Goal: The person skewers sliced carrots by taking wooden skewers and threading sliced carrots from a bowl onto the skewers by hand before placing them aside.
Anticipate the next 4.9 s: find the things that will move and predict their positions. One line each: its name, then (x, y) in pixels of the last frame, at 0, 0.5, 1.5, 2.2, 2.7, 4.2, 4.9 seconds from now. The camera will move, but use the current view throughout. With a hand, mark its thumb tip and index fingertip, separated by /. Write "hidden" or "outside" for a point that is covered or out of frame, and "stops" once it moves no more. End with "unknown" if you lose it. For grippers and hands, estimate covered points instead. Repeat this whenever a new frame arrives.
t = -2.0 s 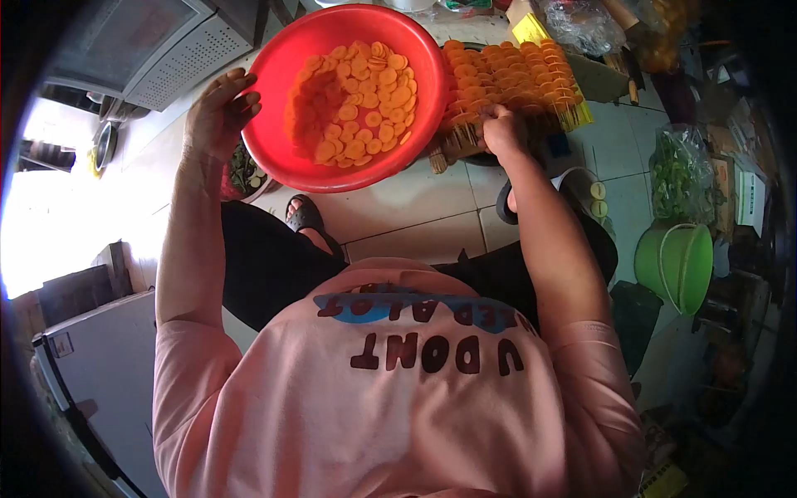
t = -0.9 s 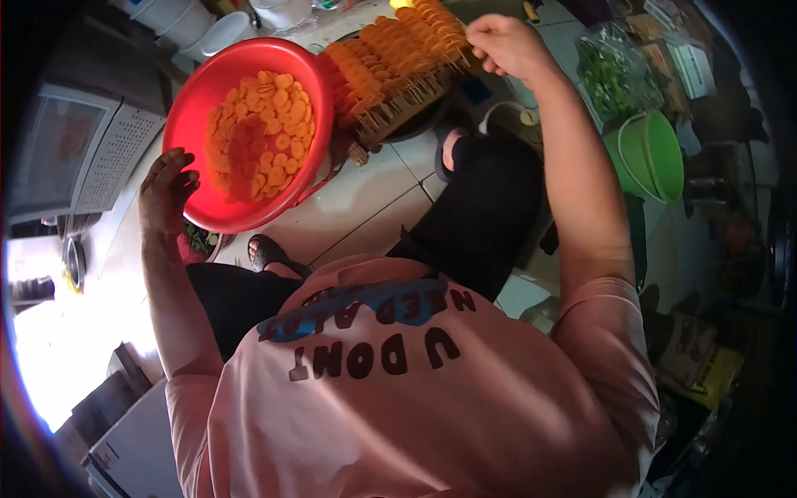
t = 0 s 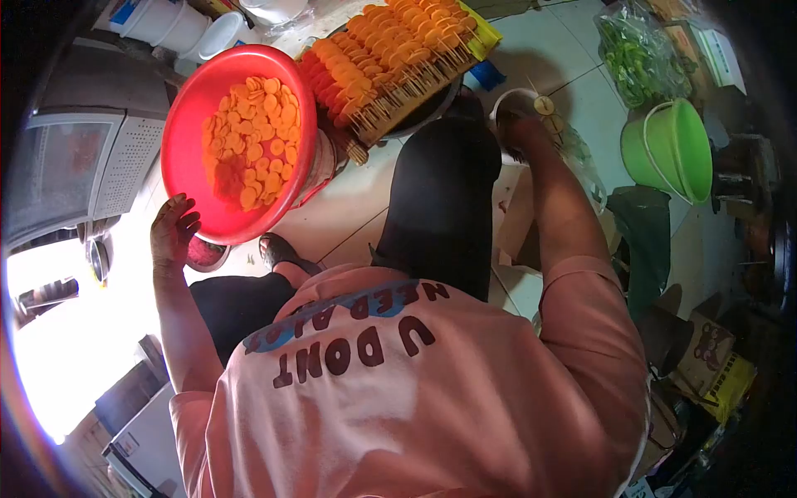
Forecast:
wooden skewer: hidden hidden (183, 170) (209, 146) (199, 160) (206, 146) (208, 152)
bunch of wooden skewers: hidden (530, 140) (184, 169) (208, 140) (197, 150) (211, 131) (212, 135)
carrot slice: hidden hidden hidden hidden (168, 156) (220, 149) (224, 155)
left hand: (180, 202)/(183, 196) (184, 191)/(188, 185) (134, 166)/(141, 164) (232, 182)/(232, 180) (168, 163)/(168, 161) (214, 167)/(220, 155) (245, 183)/(245, 175)
right hand: (506, 124)/(516, 129) (532, 135)/(547, 135) (216, 167)/(218, 168) (227, 149)/(229, 151) (227, 161)/(230, 155) (227, 149)/(231, 155) (230, 154)/(235, 158)

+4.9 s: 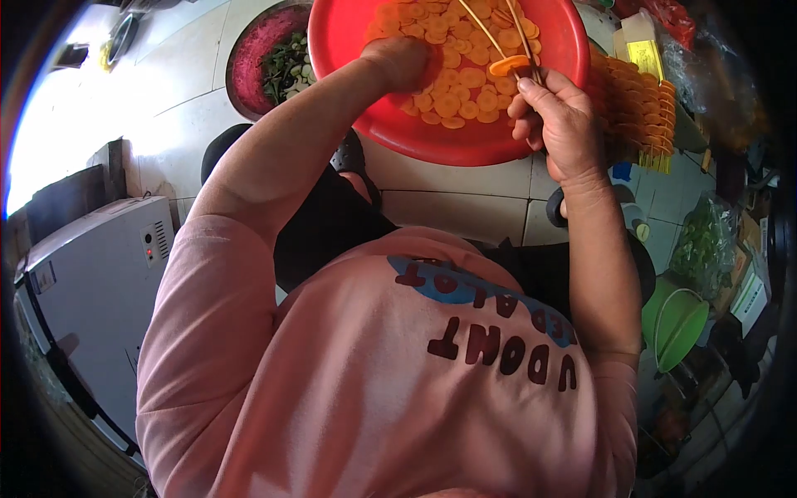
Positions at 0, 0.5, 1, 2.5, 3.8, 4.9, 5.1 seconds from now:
wooden skewer: (491, 37) (471, 40) (459, 27) (485, 19) (468, 24) (481, 18) (501, 19)
bunch of wooden skewers: (523, 36) (509, 39) (500, 23) (525, 20) (511, 22) (519, 21) (540, 25)
carrot slice: (509, 66) (500, 74) (500, 75) (516, 64) (506, 74) (512, 64) (525, 62)
carrot slice: hidden outside outside (507, 43) (491, 51) (500, 47) (514, 40)
carrot slice: hidden hidden hidden hidden outside (489, 23) (502, 17)
left hand: (421, 79)/(422, 69) (429, 36)/(422, 32) outside (483, 38)/(487, 30) outside (477, 28)/(475, 17) (441, 13)/(448, 4)

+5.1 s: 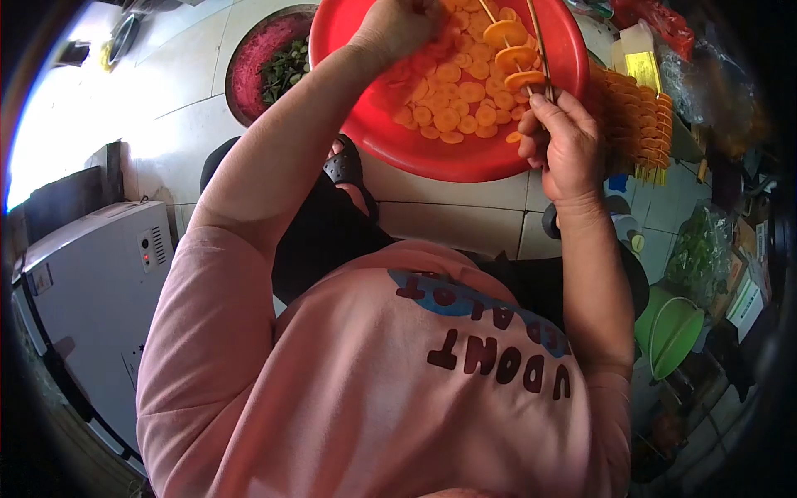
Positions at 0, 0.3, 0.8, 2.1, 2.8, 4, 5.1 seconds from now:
wooden skewer: (503, 37) (496, 43) (484, 51) (477, 44) (475, 47) (510, 35) hidden
bunch of wooden skewers: (542, 44) (534, 47) (522, 52) (524, 49) (519, 45) (548, 40) hidden
carrot slice: (526, 81) (520, 85) (512, 91) (515, 95) (513, 97) (533, 82) hidden
carrot slice: (516, 59) (510, 63) (500, 70) (502, 75) (502, 79) (525, 62) hidden
carrot slice: (504, 35) (497, 40) (485, 49) (486, 53) (488, 55) (514, 38) hidden
carrot slice: hidden hidden hidden hidden outside (503, 21) hidden
left hand: (443, 28)/(449, 19) (428, 85)/(430, 77) (420, 93)/(428, 83) (431, 35)/(425, 34) outside (439, 24)/(444, 18) outside

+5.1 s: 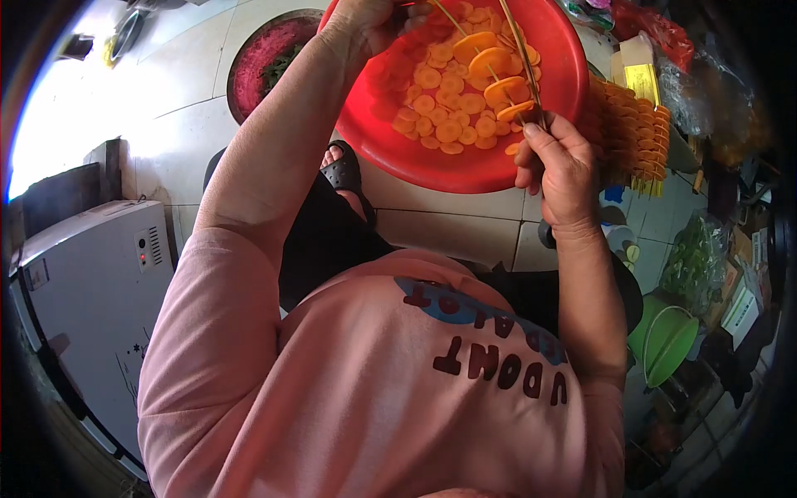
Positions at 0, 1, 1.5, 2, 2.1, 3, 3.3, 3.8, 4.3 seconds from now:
wooden skewer: hidden (495, 56) (523, 48) (518, 51) (516, 51) (521, 53) (736, 144) (610, 74) (589, 67)
bunch of wooden skewers: hidden (536, 59) (562, 60) (559, 63) (558, 64) (562, 64) (595, 71) (650, 88) (632, 83)
carrot slice: hidden (523, 106) (545, 99) (540, 99) (539, 99) (546, 99) (736, 141) (617, 107) (599, 105)
carrot slice: hidden (512, 85) (535, 77) (531, 77) (530, 78) (535, 76) (737, 114) (612, 80) (592, 79)
carrot slice: hidden (500, 61) (526, 53) (521, 53) (519, 53) (522, 53) (553, 50) (606, 51) (584, 50)
carrot slice: hidden (489, 45) (515, 37) (508, 36) (507, 36) (506, 38) hidden hidden hidden
carrot slice: (431, 4) (481, 25) (505, 22) (495, 26) (493, 26) hidden hidden hidden hidden
left hand: outside (469, 27)/(474, 22) (437, 89)/(436, 80) (447, 114)/(456, 107) (441, 123)/(456, 113) (457, 128)/(463, 118) (469, 93)/(478, 79) (458, 103)/(474, 97) (475, 131)/(493, 132)

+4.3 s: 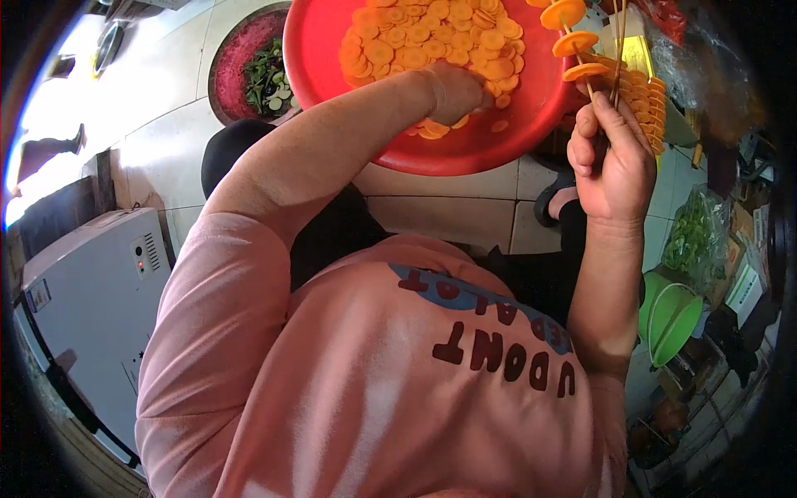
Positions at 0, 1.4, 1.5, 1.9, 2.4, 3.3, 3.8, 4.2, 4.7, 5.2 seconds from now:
wooden skewer: (570, 32) (491, 21) (491, 22) (486, 23) (492, 28) (496, 28) (492, 27) stops
bunch of wooden skewers: (620, 47) (555, 29) (555, 29) (540, 34) (550, 37) (556, 41) (554, 41) (554, 41) (556, 42) (548, 40)
carrot slice: (585, 72) (535, 87) (535, 86) (524, 88) (530, 82) (531, 82) (529, 83) (527, 82) (528, 80) (522, 84)
carrot slice: (575, 45) (518, 61) (518, 60) (510, 62) (512, 58) (517, 57) (514, 59) (512, 57) (513, 57) (508, 61)
carrot slice: (563, 14) (504, 33) (503, 32) (495, 34) (497, 32) (501, 32) (496, 33) stops
carrot slice: hidden outside outside outside (461, 2) (464, 4) (460, 2) stops
left hand: (458, 110)/(477, 109) outside outside outside outside (360, 12)/(363, 2) (375, 86)/(381, 70) (451, 73)/(451, 67) (441, 113)/(426, 98) (444, 59)/(439, 52)
right hand: (606, 93)/(589, 95) (550, 102)/(539, 111) (549, 102)/(538, 111) (540, 101)/(529, 111) (549, 96)/(541, 112) (552, 98)/(540, 110) (552, 100)/(539, 109) (550, 98)/(537, 106) (551, 97)/(538, 104) (545, 100)/(533, 109)

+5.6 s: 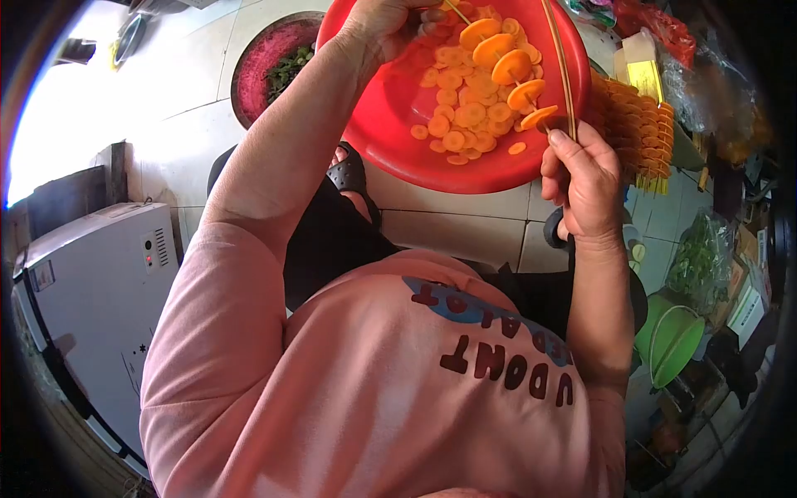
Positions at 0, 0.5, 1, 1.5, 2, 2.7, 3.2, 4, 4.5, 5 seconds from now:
wooden skewer: (503, 60) (507, 63) (510, 56) (529, 55) (526, 56) (522, 59) (523, 61) (517, 62) (515, 62) hidden
bunch of wooden skewers: (563, 67) (564, 70) (566, 69) (583, 70) (582, 71) (580, 75) (581, 76) (575, 77) (573, 76) hidden
carrot slice: (539, 117) (541, 120) (542, 111) (554, 106) (553, 107) (550, 110) (552, 111) (545, 112) (543, 112) hidden
carrot slice: (526, 93) (527, 97) (528, 88) (544, 84) (541, 84) (540, 88) (540, 90) (534, 90) (531, 91) hidden
carrot slice: (512, 68) (516, 72) (516, 64) (532, 60) (529, 61) (527, 64) (527, 66) (521, 67) (519, 67) hidden
carrot slice: (493, 50) (499, 54) (500, 46) (519, 42) (516, 43) (512, 47) (513, 48) (506, 51) (504, 52) hidden
carrot slice: (479, 34) (487, 38) (487, 32) (505, 30) (502, 30) (499, 35) (499, 36) (494, 38) (492, 38) hidden
carrot slice: (453, 9) (468, 13) (475, 18) hidden hidden hidden (482, 28) (477, 30) (475, 31) hidden
left hand: outside (460, 14)/(458, 7) (468, 19)/(471, 13) (446, 143)/(452, 143) (454, 110)/(467, 103) (456, 101)/(466, 92) (454, 106)/(470, 95) (455, 102)/(470, 92) (455, 111)/(462, 101) (456, 107)/(457, 100)
right hand: (559, 131)/(548, 141) (557, 132)/(547, 143) (559, 126)/(547, 132) (572, 123)/(559, 124) (573, 123)/(560, 126) (569, 126)/(557, 129) (572, 128)/(559, 133) (566, 126)/(553, 129) (564, 126)/(551, 132) unknown

